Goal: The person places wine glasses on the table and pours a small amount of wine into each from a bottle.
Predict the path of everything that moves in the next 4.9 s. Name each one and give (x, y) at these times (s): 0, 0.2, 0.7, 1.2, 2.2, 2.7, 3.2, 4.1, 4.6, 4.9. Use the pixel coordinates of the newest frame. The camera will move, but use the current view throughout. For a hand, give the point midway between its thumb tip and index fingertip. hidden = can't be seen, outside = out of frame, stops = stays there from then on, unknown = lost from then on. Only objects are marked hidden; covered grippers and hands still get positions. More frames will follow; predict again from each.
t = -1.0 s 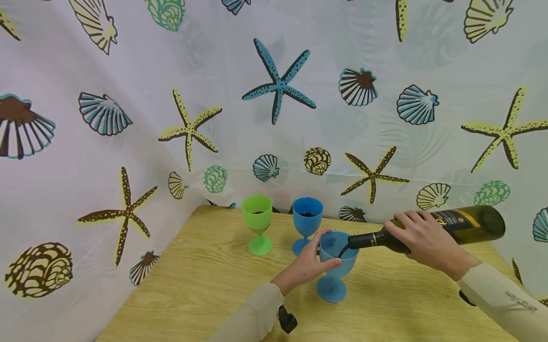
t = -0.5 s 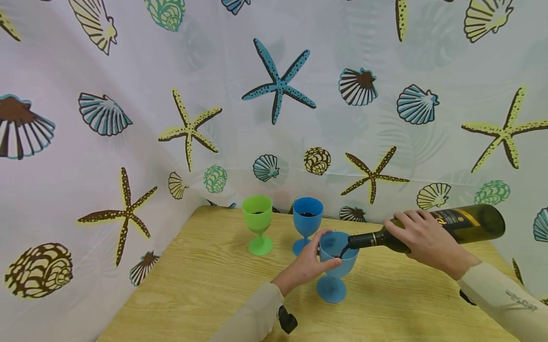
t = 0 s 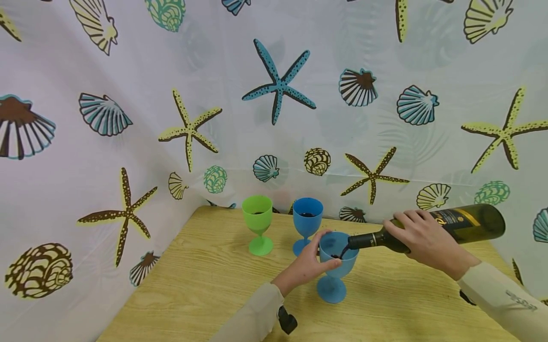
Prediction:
dark green wine bottle: (437, 230) (437, 230) (437, 229) (437, 228) (438, 226) (437, 224) (436, 222) stops
right hand: (367, 229) (367, 229) (368, 230) (368, 229) (368, 228) (367, 227) (365, 221) (363, 217) stops

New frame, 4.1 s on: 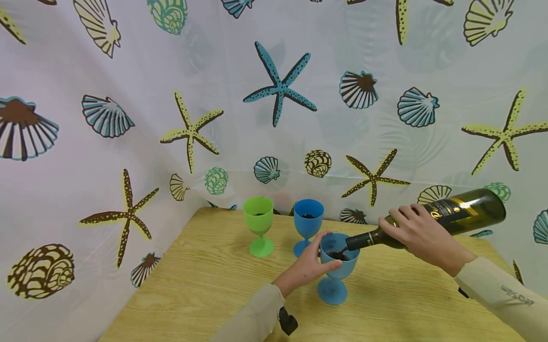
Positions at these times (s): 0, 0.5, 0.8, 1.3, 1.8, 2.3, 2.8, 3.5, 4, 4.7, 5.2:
dark green wine bottle: (436, 220) (435, 220) (435, 219) (435, 220) (435, 220) (434, 218) (431, 239) (394, 248) (414, 251) (438, 246) (437, 243)
right hand: (363, 218) (363, 219) (362, 218) (363, 218) (363, 219) (362, 218) (362, 235) (359, 237) (378, 225) (410, 218) (409, 215)

